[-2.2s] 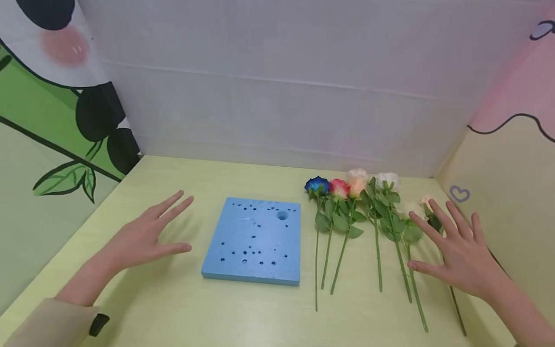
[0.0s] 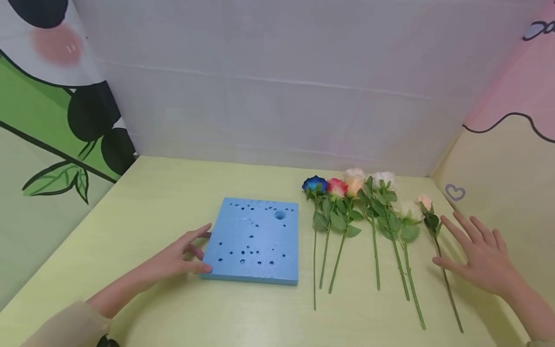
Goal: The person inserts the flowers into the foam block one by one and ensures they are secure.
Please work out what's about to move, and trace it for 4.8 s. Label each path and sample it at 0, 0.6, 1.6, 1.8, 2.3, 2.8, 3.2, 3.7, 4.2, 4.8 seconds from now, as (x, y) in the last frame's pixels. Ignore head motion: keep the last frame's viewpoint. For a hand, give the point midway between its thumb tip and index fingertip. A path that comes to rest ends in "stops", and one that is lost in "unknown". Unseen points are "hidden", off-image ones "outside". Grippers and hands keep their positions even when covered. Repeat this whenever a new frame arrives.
peach rose with dark green stem: (436, 240) (436, 240) (436, 240) (437, 240) (433, 237) (420, 214) (407, 193) (361, 161) (329, 148) (289, 134)

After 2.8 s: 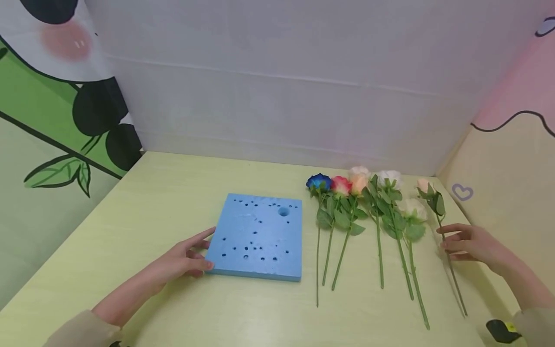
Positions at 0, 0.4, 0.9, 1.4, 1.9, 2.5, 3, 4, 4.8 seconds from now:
peach rose with dark green stem: (425, 212) (412, 190) (365, 158) (333, 145) (293, 130) (260, 132) (251, 134) (244, 140) (241, 144)

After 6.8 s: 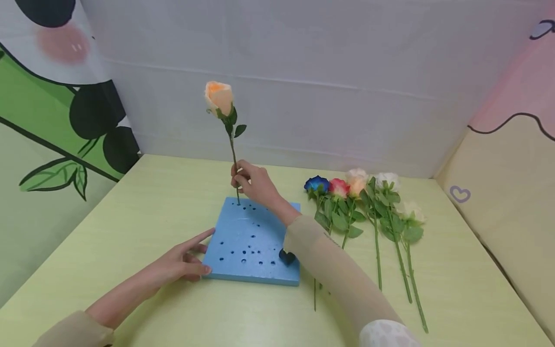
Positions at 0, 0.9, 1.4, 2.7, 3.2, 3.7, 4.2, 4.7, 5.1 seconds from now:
peach rose with dark green stem: (232, 145) (222, 143) (230, 141) (231, 144) (232, 143) (234, 141) (238, 141) (246, 143) (244, 141)

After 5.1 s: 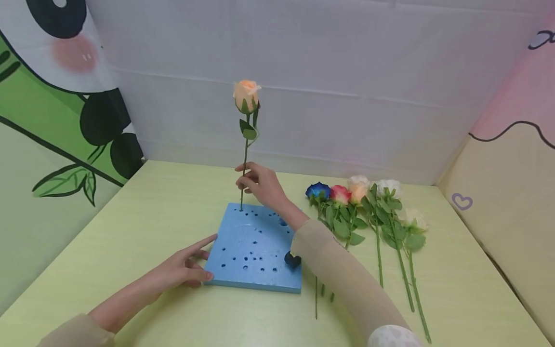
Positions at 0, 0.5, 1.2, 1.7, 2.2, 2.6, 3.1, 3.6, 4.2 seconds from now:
peach rose with dark green stem: (246, 147) (244, 144) (237, 146) (235, 153) (237, 148) (237, 142) (248, 144) (249, 147) (253, 154)
right hand: (230, 176) (231, 174) (229, 179) (229, 185) (228, 182) (228, 178) (237, 179) (240, 182) (242, 187)

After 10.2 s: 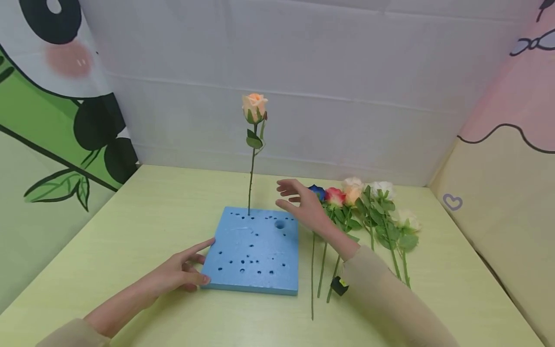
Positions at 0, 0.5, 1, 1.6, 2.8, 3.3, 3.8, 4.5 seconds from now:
cream rose with light green stem: (404, 261) (404, 261) (404, 261) (404, 261) (404, 261) (407, 261) (409, 257) (403, 218)
right hand: (269, 192) (300, 209) (339, 226) (381, 239) (394, 263) (397, 267) (404, 261) (394, 232)

